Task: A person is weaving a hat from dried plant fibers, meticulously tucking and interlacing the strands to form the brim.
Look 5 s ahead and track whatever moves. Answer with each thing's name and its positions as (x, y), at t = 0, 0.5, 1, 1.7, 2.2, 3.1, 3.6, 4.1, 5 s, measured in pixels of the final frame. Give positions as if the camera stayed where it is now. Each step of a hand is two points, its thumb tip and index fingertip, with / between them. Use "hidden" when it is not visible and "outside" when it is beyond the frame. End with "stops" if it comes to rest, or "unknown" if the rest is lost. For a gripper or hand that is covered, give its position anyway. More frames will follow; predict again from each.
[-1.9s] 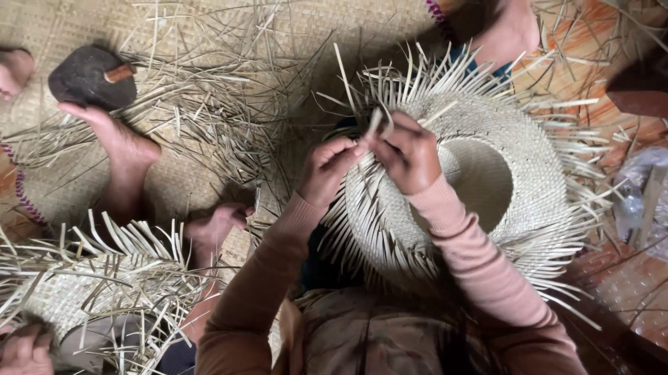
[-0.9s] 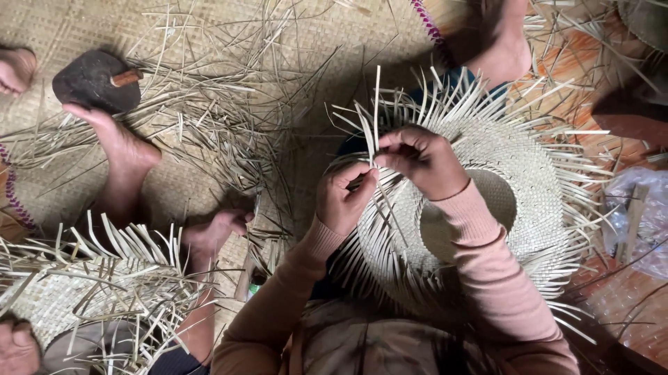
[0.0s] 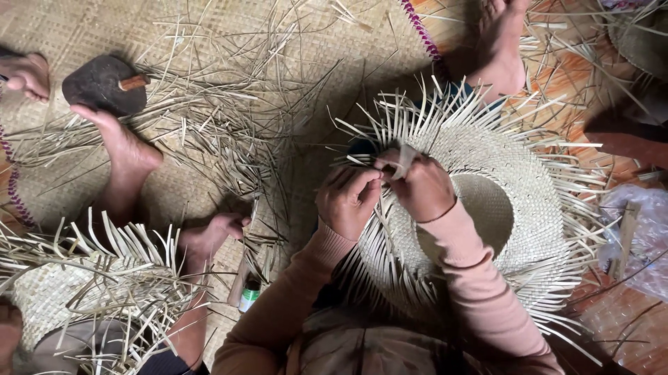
partly woven straw hat: (464, 214) (461, 213) (460, 215) (442, 217) (439, 220) (412, 220) (418, 219) (431, 220) (438, 220)
left hand: (371, 179)/(377, 178) (367, 142)/(361, 155) (367, 164)/(368, 159) (368, 171)/(364, 165) (361, 191)/(357, 180) (349, 198)/(355, 196) (350, 191)/(348, 192) (353, 193)/(352, 191) (358, 188)/(369, 190)
right hand: (379, 169)/(384, 163) (374, 181)/(375, 165) (427, 163)/(426, 157) (381, 230)/(394, 220) (384, 234)/(396, 220) (360, 221)/(359, 214) (363, 191)/(360, 190) (371, 188)/(373, 190) (375, 180)/(369, 178)

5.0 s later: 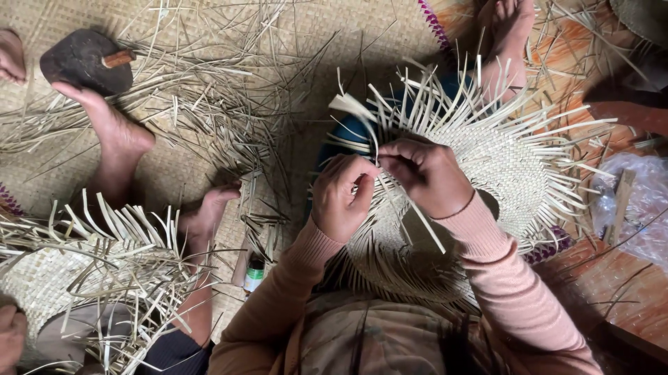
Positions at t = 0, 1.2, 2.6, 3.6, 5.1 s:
left hand: (369, 171)/(381, 173) (378, 168)/(381, 162) (386, 163)/(382, 164) (391, 165)/(391, 167) (382, 172)/(389, 167)
right hand: (386, 162)/(380, 161) (392, 179)/(387, 176) (396, 196)/(395, 195) (398, 163)/(406, 160) (399, 162)/(406, 164)

